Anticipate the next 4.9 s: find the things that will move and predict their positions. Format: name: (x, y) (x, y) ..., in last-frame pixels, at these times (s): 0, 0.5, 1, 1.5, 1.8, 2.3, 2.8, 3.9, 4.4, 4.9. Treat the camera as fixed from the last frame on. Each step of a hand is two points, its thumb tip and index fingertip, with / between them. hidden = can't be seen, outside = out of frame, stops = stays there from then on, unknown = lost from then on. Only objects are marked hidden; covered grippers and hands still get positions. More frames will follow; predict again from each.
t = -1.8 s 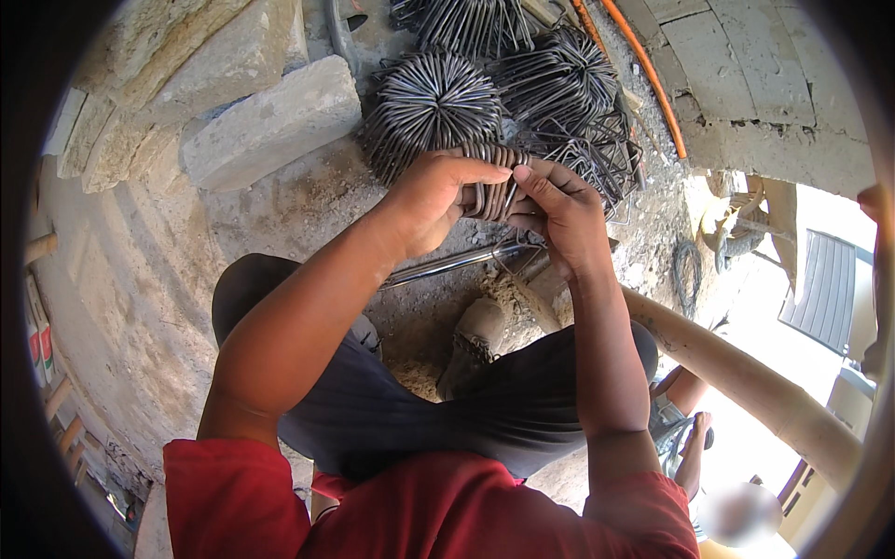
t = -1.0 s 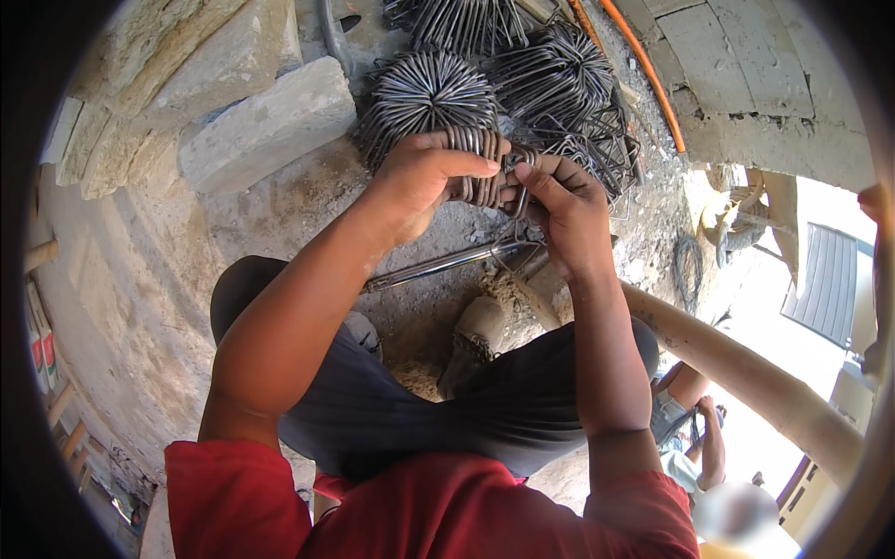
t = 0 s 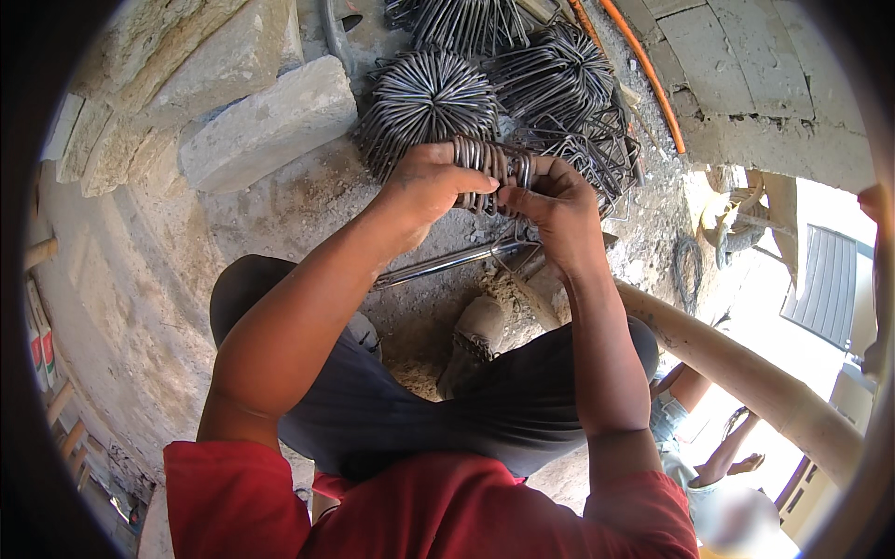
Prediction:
stack of bent steel stirrups: (487, 175) (487, 175) (485, 175) (488, 180) (486, 180) (490, 186) (492, 185) (466, 107) (439, 73) (475, 103)
few bent steel stirrups: hidden hidden hidden hidden hidden hidden hidden (530, 220) (599, 214) (584, 135)
left hand: (491, 182)/(500, 170) (491, 182)/(493, 172) (500, 193)/(508, 174) (500, 196)/(508, 176) (500, 203)/(507, 180) (501, 211)/(512, 184) (502, 196)/(517, 177) (479, 108)/(508, 79) (457, 70)/(481, 51) (489, 122)/(509, 82)
right hand: (505, 192)/(513, 172) (504, 183)/(511, 177) (520, 174)/(520, 173) (518, 178)/(519, 176) (514, 181)/(517, 180) (516, 181)/(526, 187) (520, 175)/(532, 182) (509, 247)/(515, 249) (640, 191)/(635, 212) (621, 126)/(596, 117)

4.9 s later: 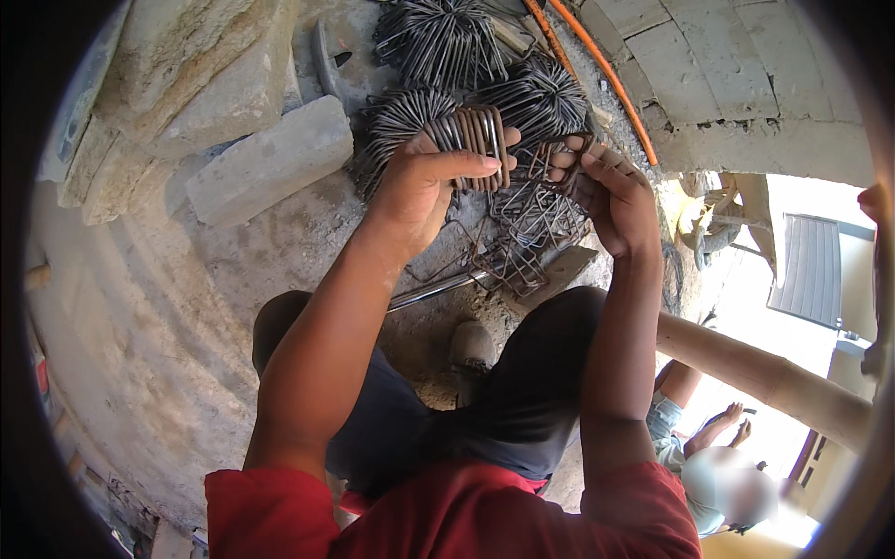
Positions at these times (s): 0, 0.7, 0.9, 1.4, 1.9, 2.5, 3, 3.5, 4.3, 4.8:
stack of bent steel stirrups: (471, 145) (488, 180) (487, 182) (495, 185) (483, 177) (517, 224) (473, 180) (478, 187) (489, 188) (488, 186)
few bent steel stirrups: (562, 165) (550, 184) (568, 177) (535, 165) (531, 169) (543, 208) (606, 162) (528, 169) (532, 185) (547, 190)
left hand: (485, 162)/(499, 125) (499, 195)/(510, 169) (500, 193)/(509, 170) (509, 186)/(521, 168) (498, 178)/(511, 162) (531, 241)/(545, 220) (491, 192)/(499, 163) (494, 196)/(505, 173) (505, 202)/(512, 177) (501, 196)/(510, 169)
right hand: (594, 154)/(573, 148) (570, 193)/(561, 186) (589, 189)/(581, 179) (556, 225)/(555, 203) (556, 222)/(549, 210) (547, 170)/(559, 169) (595, 172)/(615, 176) (520, 194)/(553, 194) (518, 205)/(552, 205) (558, 171)/(547, 175)

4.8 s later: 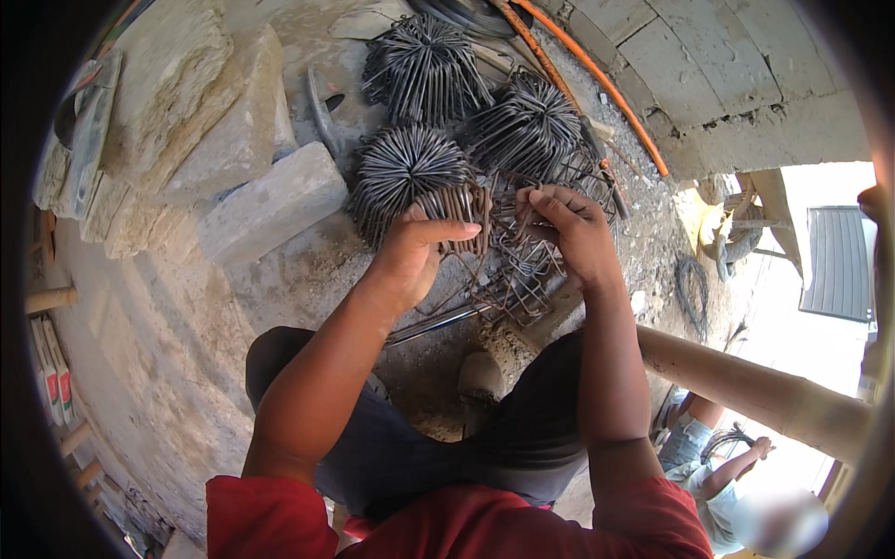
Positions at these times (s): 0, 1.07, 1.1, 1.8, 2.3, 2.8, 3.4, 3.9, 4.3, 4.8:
stack of bent steel stirrups: (456, 219) (450, 225) (451, 225) (450, 225) (454, 226) (457, 224) (466, 226) (469, 233) (473, 228) (474, 226)
few bent steel stirrups: (524, 217) (557, 210) (558, 211) (538, 212) (499, 225) hidden hidden hidden hidden hidden
left hand: (468, 229)/(480, 199) (465, 231)/(474, 206) (465, 231)/(474, 206) (464, 229)/(476, 208) (468, 230)/(478, 208) (464, 237)/(479, 211) (446, 229)/(465, 200) (451, 243)/(473, 213) (449, 241)/(473, 216) (451, 241)/(471, 209)
right hand: (533, 196)/(524, 201) (556, 192)/(578, 199) (556, 192)/(577, 200) (533, 231)/(538, 222) (495, 219)/(505, 235) (486, 242)/(487, 237) (472, 243)/(483, 247) (477, 243)/(492, 243) (475, 245)/(490, 243) (472, 229)/(494, 227)

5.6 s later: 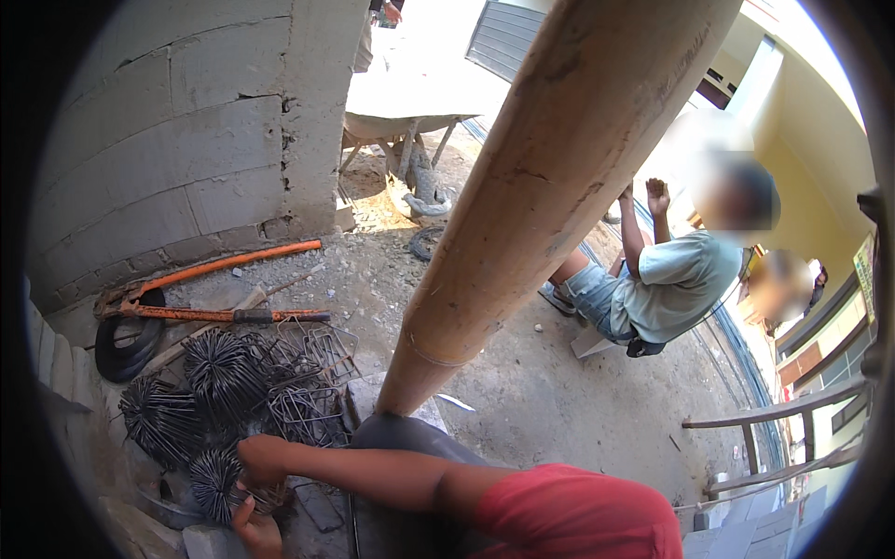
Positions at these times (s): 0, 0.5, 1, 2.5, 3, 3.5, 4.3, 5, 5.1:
stack of bent steel stirrups: (266, 492) (261, 492) (242, 497) (231, 501) (196, 530) (194, 543) (195, 536) (209, 513) (207, 514)
few bent steel stirrups: hidden hidden hidden hidden hidden (256, 389) (313, 471) (236, 457) (204, 449)
left hand: (251, 505)/(243, 490) (248, 490)/(245, 474) (252, 503)/(233, 475) (228, 503)/(227, 482) (192, 533)/(181, 508) (191, 543)/(179, 521) (189, 532)/(180, 514) (208, 516)/(201, 487) (206, 513)/(199, 491)
right hand: (243, 485)/(256, 466) (248, 477)/(249, 463) (244, 479)/(249, 476) (229, 464)/(250, 452) (322, 445)/(313, 433) (265, 397)/(279, 382) (297, 471)/(300, 459) (211, 436)/(223, 445) (216, 457)/(222, 459)

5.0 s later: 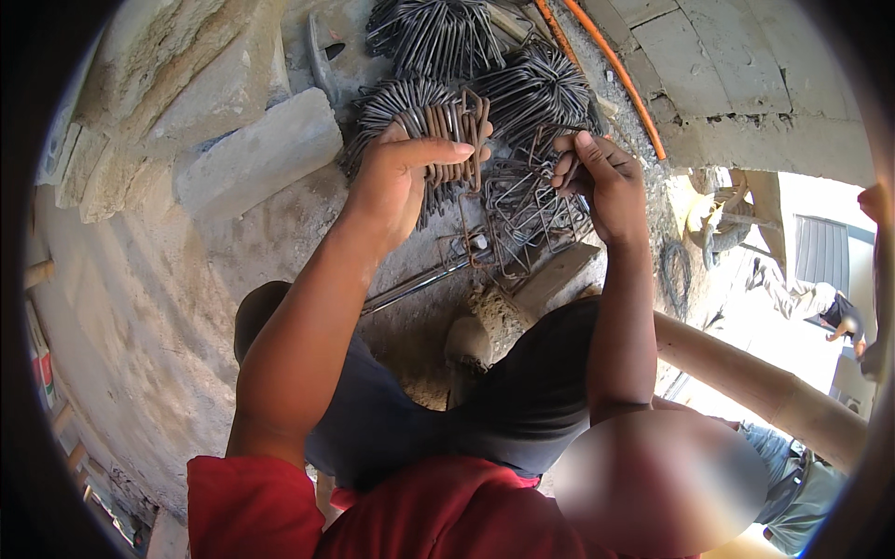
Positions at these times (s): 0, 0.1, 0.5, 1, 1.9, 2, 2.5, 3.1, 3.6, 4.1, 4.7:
stack of bent steel stirrups: (447, 140) (451, 139) (457, 145) (456, 148) (458, 156) (458, 155) (458, 161) (467, 173) stops
few bent steel stirrups: (552, 170) (564, 128) (494, 152) (520, 127) (513, 175) (502, 174) hidden hidden hidden hidden hidden
left hand: (459, 146)/(479, 119) (464, 141)/(483, 120) (461, 147)/(485, 133) (458, 145)/(484, 126) (479, 169)/(489, 142) (478, 167)/(487, 139) (480, 174)/(488, 152) (494, 202)/(497, 161) (482, 190)/(492, 158) (474, 188)/(482, 154) (483, 197)/(491, 166)
right hand: (579, 136)/(557, 147) (570, 153)/(551, 153) (483, 205)/(486, 195) (509, 192)/(502, 173) (500, 169)/(498, 177) (485, 178)/(493, 179) (491, 176)/(497, 190) (512, 159)/(511, 182) (515, 173)/(511, 180) (493, 186)/(505, 179) (502, 181)/(509, 177)

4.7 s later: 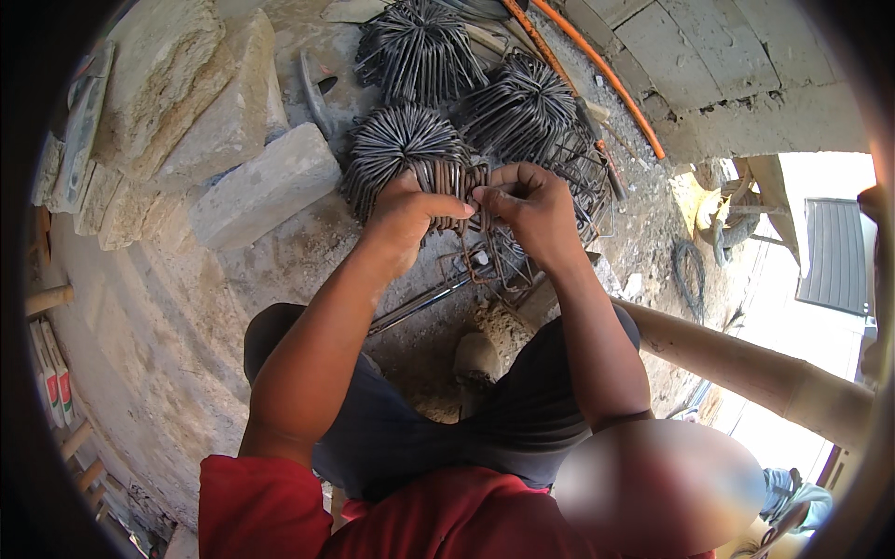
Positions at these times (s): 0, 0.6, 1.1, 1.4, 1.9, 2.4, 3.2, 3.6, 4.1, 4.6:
stack of bent steel stirrups: (447, 196) (456, 201) (469, 208) (476, 211) (456, 195) (391, 166) (389, 169) (409, 175) (413, 177) (438, 190)
few bent steel stirrups: hidden hidden hidden hidden hidden (471, 254) (529, 191) (553, 193) (559, 185) (489, 201)
left hand: (462, 211)/(469, 181) (459, 215)/(473, 185) (454, 205)/(482, 188) (457, 214)/(486, 194) (456, 186)/(469, 171) (392, 159)/(409, 132) (400, 170)/(417, 136) (419, 177)/(437, 150) (426, 181)/(440, 154) (453, 203)/(463, 171)
right hand: (481, 195)/(489, 190) (479, 198)/(498, 202) (498, 194)/(512, 196) (500, 202)/(512, 192) (483, 183)/(497, 190) (479, 287)/(479, 276) (546, 191)/(536, 165) (572, 179)/(556, 164) (574, 165)/(546, 176) (500, 196)/(494, 186)

